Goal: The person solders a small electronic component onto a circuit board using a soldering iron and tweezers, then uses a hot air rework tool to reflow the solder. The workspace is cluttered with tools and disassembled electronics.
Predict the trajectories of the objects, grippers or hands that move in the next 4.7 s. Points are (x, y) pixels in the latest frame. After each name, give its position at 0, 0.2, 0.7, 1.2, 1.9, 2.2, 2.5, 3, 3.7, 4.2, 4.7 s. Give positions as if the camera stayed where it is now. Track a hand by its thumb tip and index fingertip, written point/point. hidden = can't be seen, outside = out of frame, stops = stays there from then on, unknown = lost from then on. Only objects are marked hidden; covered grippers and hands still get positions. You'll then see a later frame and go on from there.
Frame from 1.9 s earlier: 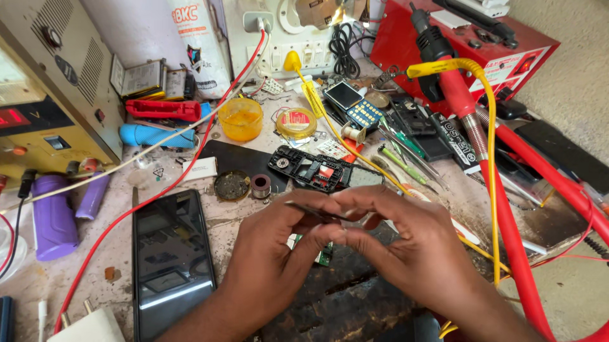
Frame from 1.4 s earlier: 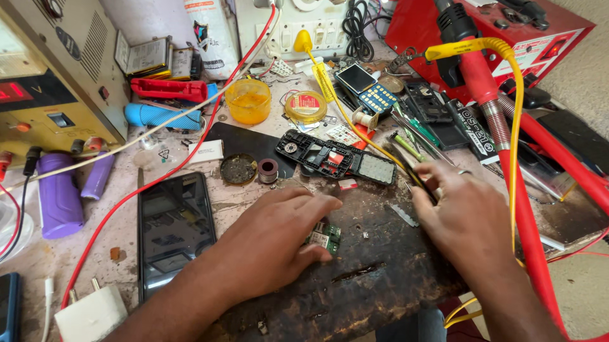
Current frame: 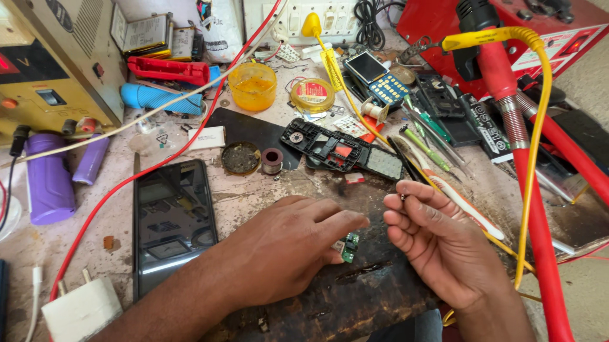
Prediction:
green phone circuit board: (341, 244) (342, 243) (342, 243) (342, 243) (352, 265) (357, 276) (364, 288) (359, 277) (357, 271) (361, 278) (362, 291)
tiny silver connector component: (402, 197) (412, 197) (424, 211) (445, 222) hidden hidden hidden (390, 236) stops
small maroon spool of solder wire: (272, 161) (272, 161) (272, 161) (272, 161) (272, 161) (272, 161) (272, 161) (272, 161) (270, 152) (380, 255) (361, 270)
left hand: (339, 262)/(362, 223) (340, 260)/(363, 225) (340, 260)/(362, 223) (341, 259)/(361, 222) (342, 277)/(385, 241) (342, 288)/(395, 251) (350, 311)/(418, 266) (360, 304)/(368, 251) (356, 305)/(364, 250) (336, 276)/(365, 198) (344, 285)/(376, 222)
right hand: (419, 201)/(402, 188) (426, 205)/(412, 190) (431, 221)/(427, 200) (448, 234)/(445, 212) (403, 244)/(393, 226) (412, 247)/(407, 230) (403, 245)/(398, 227) (411, 237)/(413, 223) (260, 174)/(259, 142) (384, 263)/(380, 240) (373, 277)/(364, 259)

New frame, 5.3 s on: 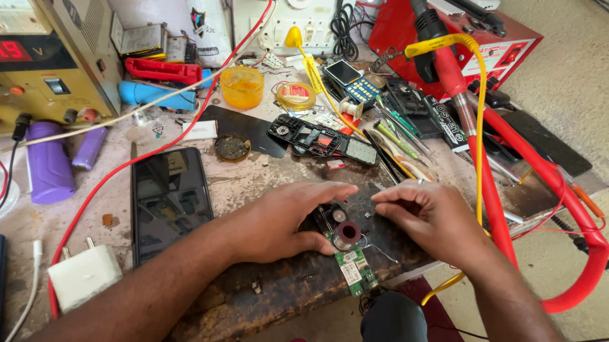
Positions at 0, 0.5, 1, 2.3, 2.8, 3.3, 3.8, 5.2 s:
green phone circuit board: (345, 249) (345, 251) (347, 265) (346, 266) stops
tiny silver connector component: (367, 215) (370, 245) (373, 280) (373, 282) (373, 283) (373, 284) (372, 284) (376, 279)
left hand: (329, 257)/(353, 188) (334, 292)/(367, 193) (346, 317)/(364, 264) (349, 307)/(362, 266) stops
right hand: (384, 214)/(378, 205) (391, 219)/(391, 211) (378, 292)/(382, 281) (381, 296)/(389, 277) (380, 297)/(388, 278) (379, 296)/(389, 280) (380, 295)/(389, 278) (393, 291)/(404, 275)

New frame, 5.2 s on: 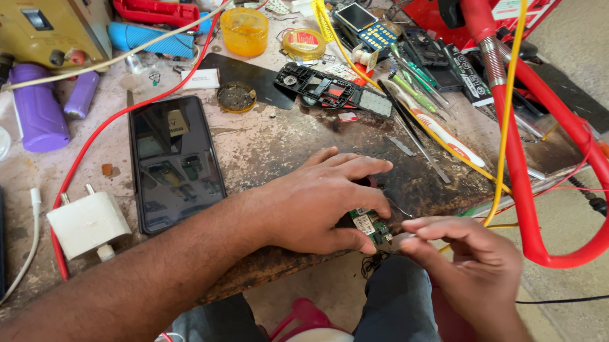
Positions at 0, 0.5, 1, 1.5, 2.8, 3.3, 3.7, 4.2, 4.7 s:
black metal tweezers: (402, 117) (402, 117) (402, 117) (402, 117) (402, 117) (407, 127) (403, 142) (397, 167) (388, 203)
green phone circuit board: (364, 220) (368, 208) (381, 203) stops
red and black hot air gun with hose: (477, 13) (477, 13) outside outside (473, 278) (446, 270) (434, 263) (421, 275) (376, 253)
left hand: (367, 259)/(382, 218) (381, 248)/(408, 182) (388, 253)/(411, 178) (385, 245)/(407, 173) (405, 120)/(422, 107) (406, 109)/(423, 111) (466, 69)/(514, 47) (495, 203)/(546, 177) (417, 203)/(466, 152)
right hand: (410, 242)/(424, 226) (533, 32)/(533, 30) (483, 29)/(505, 17) outside (418, 258)/(445, 230) (401, 263)/(422, 239) (396, 257)/(415, 242) (381, 263)/(414, 247) (347, 248)/(360, 241)

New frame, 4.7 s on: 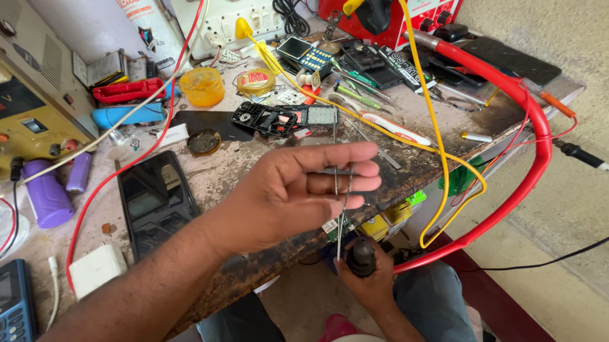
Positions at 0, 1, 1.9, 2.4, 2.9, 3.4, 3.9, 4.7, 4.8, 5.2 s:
black metal tweezers: (340, 211) (297, 137) (290, 166) (288, 169) (319, 216) (322, 225) (318, 216) (299, 187) (299, 188) (316, 196)
left hand: (335, 207)/(368, 151) (313, 156)/(329, 166) (317, 188)/(324, 183) (314, 184)/(323, 176) (315, 234)/(304, 218) (325, 251)/(312, 222) (331, 248)/(310, 214) (320, 208)/(309, 203) (320, 206)/(318, 198) (330, 219)/(334, 208)
right hand: (338, 262)/(349, 252) (328, 267)/(339, 257) (334, 272)/(345, 263) (335, 272)/(345, 262) (333, 274)/(344, 263) (334, 273)/(345, 261) (335, 272)/(345, 264) (339, 271)/(351, 268) stops

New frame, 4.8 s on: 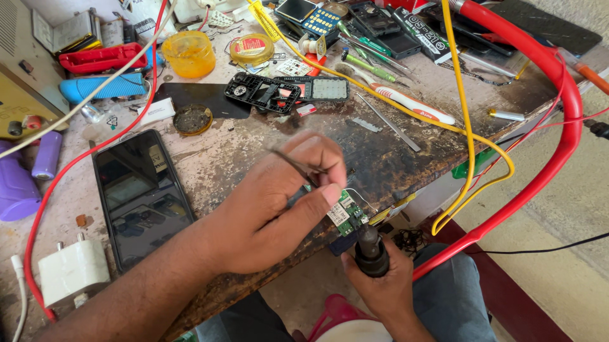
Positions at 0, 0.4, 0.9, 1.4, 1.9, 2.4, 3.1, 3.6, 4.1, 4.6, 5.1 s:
black metal tweezers: (304, 170) (323, 179) (325, 185) (327, 187) (326, 186) (330, 188) (324, 179) stops
left hand: (334, 194)/(331, 184) (344, 207)/(347, 194) (345, 211)/(347, 200) (348, 213)/(347, 201) (347, 213)/(348, 200) (350, 214)/(352, 203) (347, 207)/(345, 194) stops

